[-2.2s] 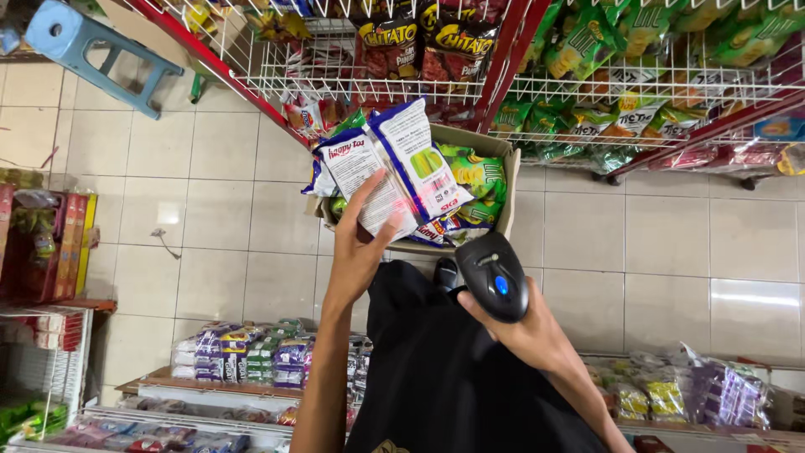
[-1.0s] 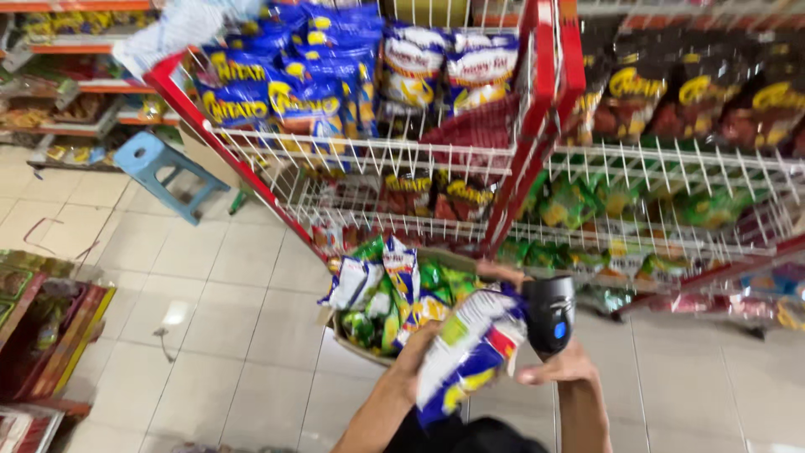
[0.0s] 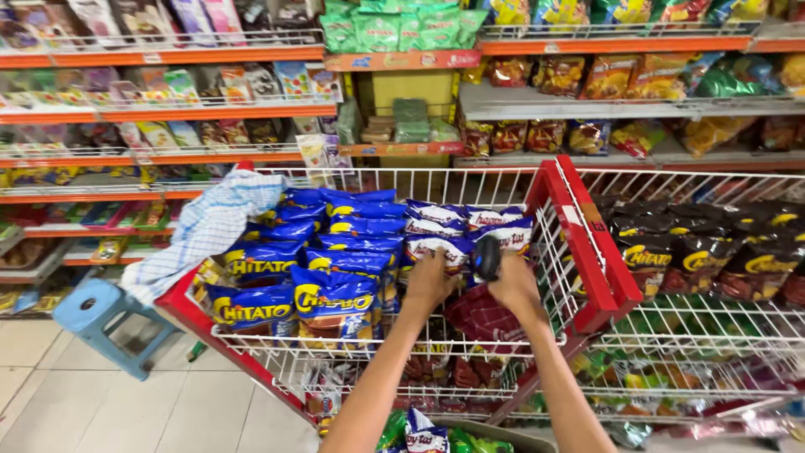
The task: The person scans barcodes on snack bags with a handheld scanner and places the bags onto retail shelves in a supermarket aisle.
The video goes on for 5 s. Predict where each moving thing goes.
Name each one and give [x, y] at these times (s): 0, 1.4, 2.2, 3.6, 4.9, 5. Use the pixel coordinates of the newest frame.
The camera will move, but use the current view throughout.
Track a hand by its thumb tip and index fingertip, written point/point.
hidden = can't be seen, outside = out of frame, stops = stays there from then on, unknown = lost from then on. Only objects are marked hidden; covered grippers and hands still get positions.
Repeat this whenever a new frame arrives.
black handheld barcode scanner: [487, 258] outside outside [188, 398] [190, 305] [189, 312]
red checked cloth: [484, 317] outside outside [180, 427] [225, 326] [221, 331]
left hand: [455, 276]/[440, 251] outside outside [68, 442]/[69, 393] [167, 285]/[178, 272] [176, 288]/[187, 277]
right hand: [496, 285]/[494, 268] outside outside [150, 424]/[173, 398] [164, 312]/[181, 302] [163, 317]/[179, 306]

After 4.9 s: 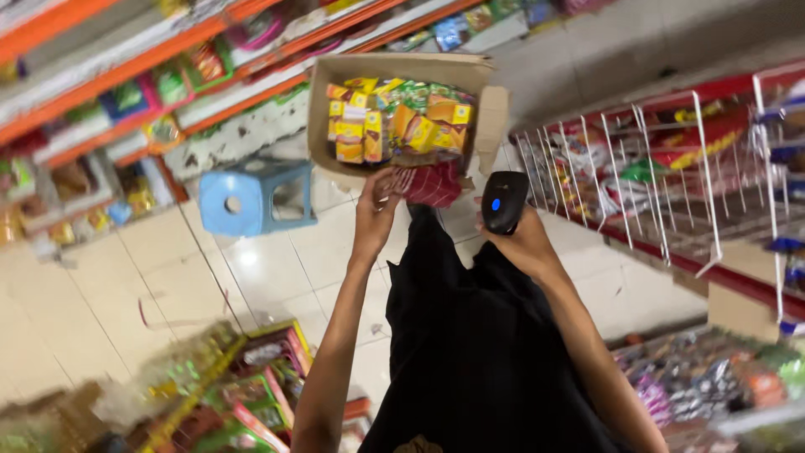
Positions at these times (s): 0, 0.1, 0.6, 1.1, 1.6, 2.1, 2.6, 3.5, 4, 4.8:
black handheld barcode scanner: [503, 201] [514, 210] [633, 278] [788, 422] outside outside outside outside outside outside
blue and white Happy Tos chip bag: [779, 231] [779, 231] [779, 231] [779, 231] [779, 231] outside outside outside outside outside
left hand: [398, 192]/[388, 168] [416, 188]/[413, 167] [582, 231]/[596, 216] [735, 329]/[740, 320] [763, 318]/[765, 290] outside/[792, 218] outside outside outside outside
right hand: [478, 228]/[479, 204] [487, 234]/[488, 210] [592, 293]/[607, 266] [746, 405]/[770, 396] outside outside outside outside outside outside

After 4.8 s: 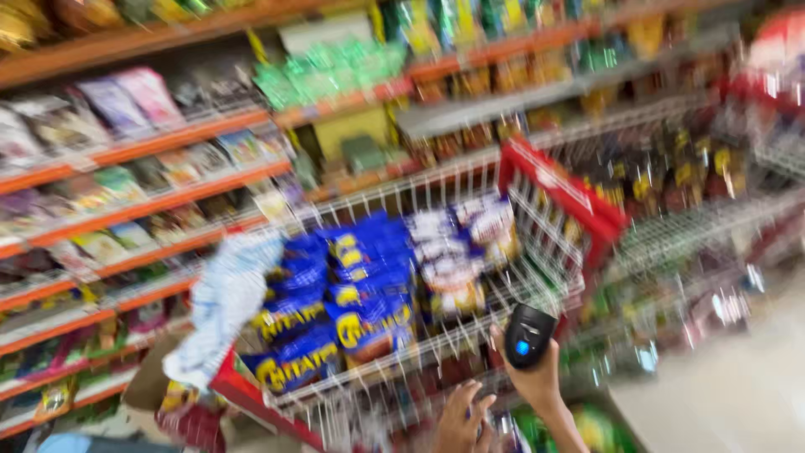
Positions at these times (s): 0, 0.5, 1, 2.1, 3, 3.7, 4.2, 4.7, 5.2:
black handheld barcode scanner: [528, 336] outside outside [561, 420] [626, 415] [670, 324] [601, 237] [558, 156] [553, 188]
blue and white Happy Tos chip bag: [513, 422] [513, 422] [519, 430] [511, 404] [505, 345] [592, 383] [547, 275] [482, 219] [493, 218]
left hand: [485, 418]/[488, 391] [471, 452]/[471, 422] [516, 435]/[509, 392] [506, 431]/[460, 370] [533, 381]/[500, 347] [561, 403]/[589, 383] [545, 300]/[519, 259] [485, 220]/[464, 211] [493, 227]/[459, 196]
right hand: [495, 337]/[506, 334] outside outside [525, 437]/[543, 436] [610, 441]/[614, 441] [656, 374]/[632, 305] [604, 256]/[589, 228] [542, 179]/[557, 167] [558, 209]/[561, 196]

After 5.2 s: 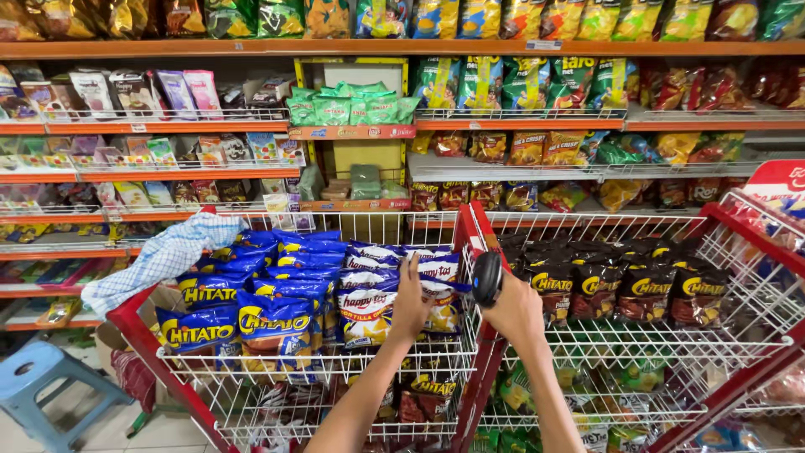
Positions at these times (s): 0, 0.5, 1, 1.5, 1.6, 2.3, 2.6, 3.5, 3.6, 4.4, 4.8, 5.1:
black handheld barcode scanner: [487, 278] [495, 276] [506, 295] outside outside outside outside outside outside outside [587, 390] [496, 334]
blue and white Happy Tos chip bag: outside outside outside outside outside outside outside outside outside outside [592, 428] [455, 350]
left hand: [431, 299]/[408, 258] [440, 311]/[453, 289] [456, 333]/[466, 310] outside outside outside outside outside outside outside outside/[533, 430] [463, 381]/[381, 371]
right hand: [484, 300]/[493, 289] [479, 294]/[495, 285] [483, 313]/[500, 308] outside outside outside outside outside outside outside [561, 421]/[575, 410] [482, 368]/[467, 339]

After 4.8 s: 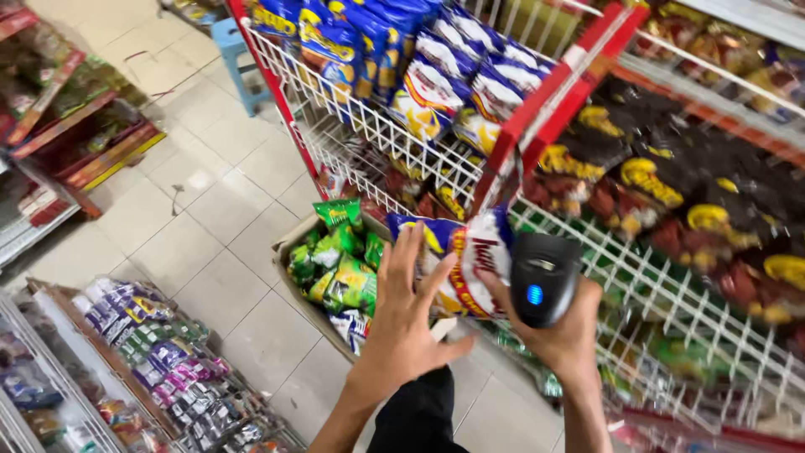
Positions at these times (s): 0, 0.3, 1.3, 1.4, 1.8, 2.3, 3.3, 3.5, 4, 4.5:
black handheld barcode scanner: [543, 278] [501, 174] [497, 174] [495, 174] [519, 189] [483, 311] [494, 308] [485, 304] [450, 279] [453, 256]
blue and white Happy Tos chip bag: [453, 262] [402, 164] [460, 154] [463, 143] [462, 123] [470, 150] stops
blue and white Happy Tos chip bag: [352, 330] [352, 330] [352, 330] [352, 330] [352, 330] [352, 330] [385, 333] [383, 328] [408, 292] [387, 221]
left hand: [470, 327]/[435, 249] [444, 197]/[367, 132] [464, 170]/[447, 165] [459, 170]/[450, 160] [470, 147]/[468, 137] [406, 295]/[397, 290] [382, 346]/[372, 341] [379, 349]/[373, 348] [400, 337]/[385, 338] [382, 290]/[358, 283]
right hand: [492, 279]/[516, 284] [461, 192]/[468, 160] [460, 181]/[479, 148] [459, 180]/[477, 147] [483, 193]/[493, 152] [501, 313]/[475, 308] [514, 314]/[488, 305] [503, 309]/[476, 299] [454, 324]/[427, 287] [419, 277]/[437, 271]

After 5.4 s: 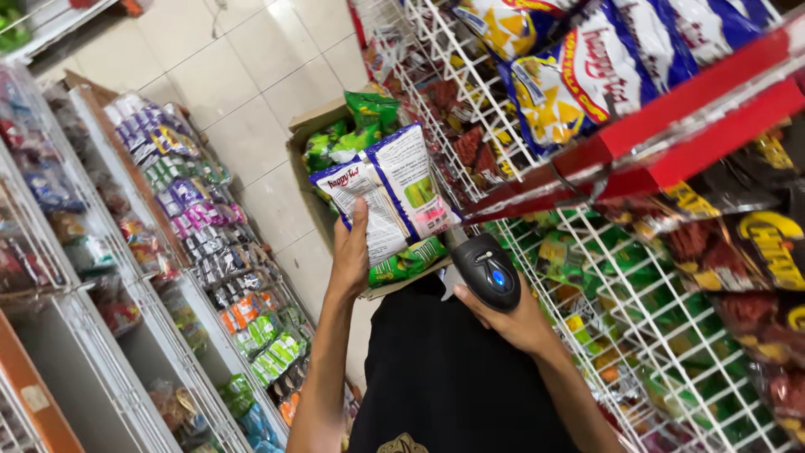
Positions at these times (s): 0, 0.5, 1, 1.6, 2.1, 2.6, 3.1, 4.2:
black handheld barcode scanner: [487, 271] [557, 360] outside [518, 432] [424, 256] [479, 107] outside outside
blue and white Happy Tos chip bag: [387, 195] [537, 404] hidden outside outside hidden outside outside
left hand: [357, 202]/[375, 189] [426, 245]/[442, 238] [513, 385]/[528, 345] [482, 350]/[509, 254] [384, 178]/[402, 80] [364, 37]/[404, 93] outside outside/[520, 13]
right hand: [457, 294]/[470, 296] [502, 352]/[516, 353] outside [487, 427]/[480, 427] [387, 245]/[391, 253] [412, 98]/[472, 82] outside outside

